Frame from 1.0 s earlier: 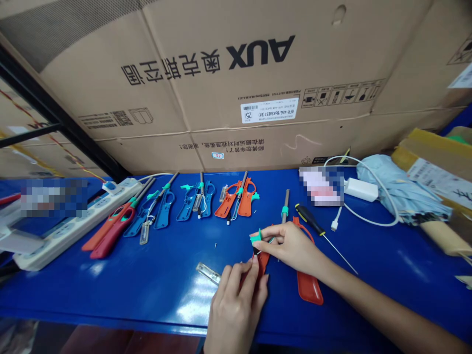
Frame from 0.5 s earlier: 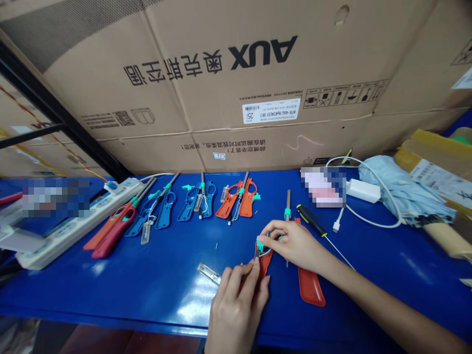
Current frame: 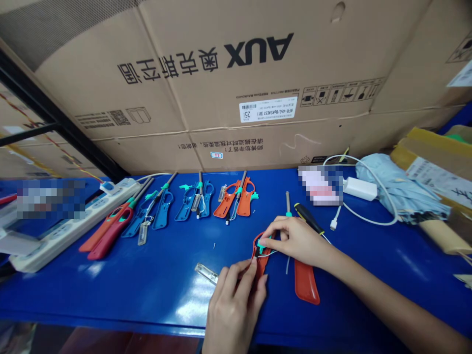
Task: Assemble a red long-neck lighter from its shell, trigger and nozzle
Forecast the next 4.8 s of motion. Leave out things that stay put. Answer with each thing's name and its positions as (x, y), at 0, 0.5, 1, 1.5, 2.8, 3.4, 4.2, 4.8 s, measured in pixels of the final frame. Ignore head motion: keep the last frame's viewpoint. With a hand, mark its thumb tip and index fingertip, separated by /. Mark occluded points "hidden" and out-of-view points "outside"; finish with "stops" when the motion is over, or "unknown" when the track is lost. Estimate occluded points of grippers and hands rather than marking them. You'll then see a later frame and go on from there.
green plastic trigger: (261, 246) (262, 250) (264, 247) (265, 243) (267, 241) (266, 243) (269, 237) (264, 243)
left hand: (259, 275)/(262, 261) (259, 276)/(259, 261) (260, 276)/(260, 261) (258, 275)/(262, 262) (257, 275)/(265, 261) (258, 276)/(263, 264) (259, 278)/(261, 263) (259, 278)/(257, 283)
right hand: (260, 242)/(262, 244) (257, 244)/(262, 247) (254, 244)/(257, 247) (253, 250)/(258, 253) (255, 245)/(261, 251) (255, 247)/(258, 252) (258, 243)/(261, 247) (253, 250)/(261, 254)

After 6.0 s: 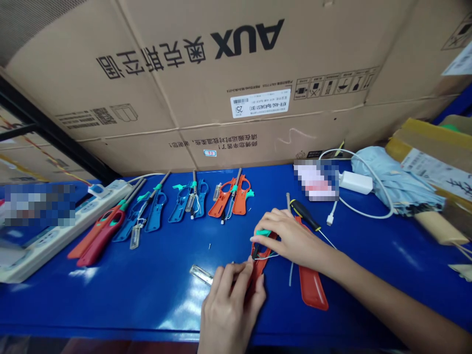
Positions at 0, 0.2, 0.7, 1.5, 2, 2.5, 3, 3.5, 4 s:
green plastic trigger: (263, 234) (263, 232) (263, 233) (266, 235) (265, 224) (262, 226) (262, 228) (261, 245) (266, 243)
left hand: (256, 276)/(256, 261) (255, 277)/(255, 261) (254, 275)/(256, 261) (253, 274)/(254, 263) (253, 274)/(255, 257) (253, 274)/(256, 258) (252, 272)/(258, 249) (252, 275)/(263, 251) (253, 275)/(264, 253)
right hand: (254, 240)/(258, 241) (261, 234)/(256, 240) (258, 254)/(254, 257) (255, 254)/(254, 255) (260, 236)/(251, 233) (259, 228)/(253, 223) (261, 230)/(261, 227) (260, 239)/(257, 239) (263, 239)/(259, 240)

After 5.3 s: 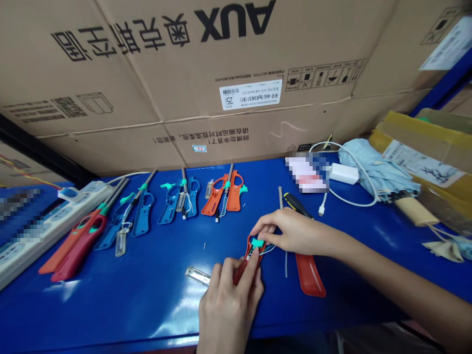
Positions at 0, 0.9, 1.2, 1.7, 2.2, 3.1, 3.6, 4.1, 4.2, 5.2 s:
green plastic trigger: (257, 243) (256, 243) (257, 243) (254, 243) (253, 243) (250, 249) (254, 243) stops
left hand: (251, 270)/(258, 249) (251, 271)/(258, 249) (251, 271)/(258, 248) (251, 270)/(257, 249) (251, 270)/(258, 250) (248, 270)/(248, 250) (247, 269)/(248, 250) (247, 269)/(248, 250) (247, 269)/(248, 250) (247, 270)/(243, 245)
right hand: (262, 235)/(249, 238) (266, 237)/(263, 243) (266, 237)/(268, 243) (267, 237)/(263, 242) (266, 239)/(262, 243) (260, 256)/(251, 250) (277, 224)/(250, 217) (274, 242)/(257, 240) (274, 242)/(257, 240) (267, 233)/(263, 234)

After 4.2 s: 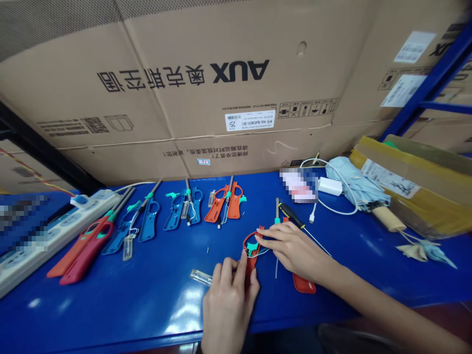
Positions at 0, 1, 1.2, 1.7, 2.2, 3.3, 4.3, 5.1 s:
metal nozzle with green collar: (277, 215) (275, 206) (273, 207) (259, 207) stops
left hand: (247, 269)/(248, 252) (247, 270)/(244, 247) (247, 271)/(253, 247) (247, 271)/(257, 248) (247, 272)/(258, 249) (247, 272)/(257, 249) (249, 272)/(255, 250) (247, 271)/(253, 249)
right hand: (270, 246)/(255, 244) (265, 236)/(261, 238) (266, 234)/(261, 237) (265, 238)/(257, 235) (264, 236)/(259, 237) (263, 239)/(263, 240) (262, 240)/(260, 244) (256, 239)/(256, 235)

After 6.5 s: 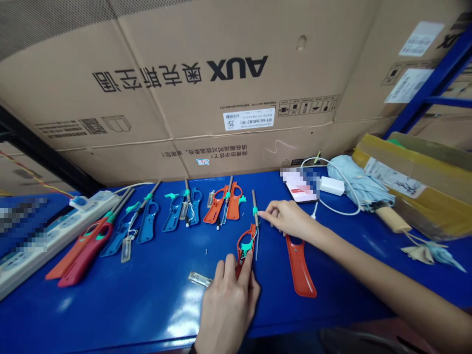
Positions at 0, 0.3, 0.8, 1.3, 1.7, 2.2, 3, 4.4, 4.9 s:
metal nozzle with green collar: (255, 207) (254, 208) (256, 203) (265, 206) (265, 205) (264, 205) (260, 207) (264, 205) (263, 205)
right hand: (258, 215)/(265, 221) (250, 222)/(262, 233) (250, 216)/(258, 225) (254, 219)/(256, 224) (252, 222)/(257, 219) (254, 214)/(258, 217) (251, 219)/(260, 213) (254, 220)/(259, 221) (256, 217)/(259, 212)

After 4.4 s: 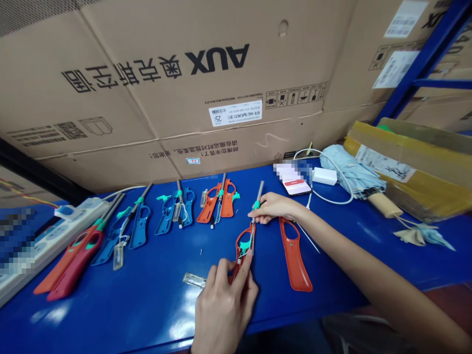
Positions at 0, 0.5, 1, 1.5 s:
right hand: (248, 216)/(253, 217) (249, 213)/(253, 207) (251, 213)/(250, 204) (252, 216)/(257, 196)

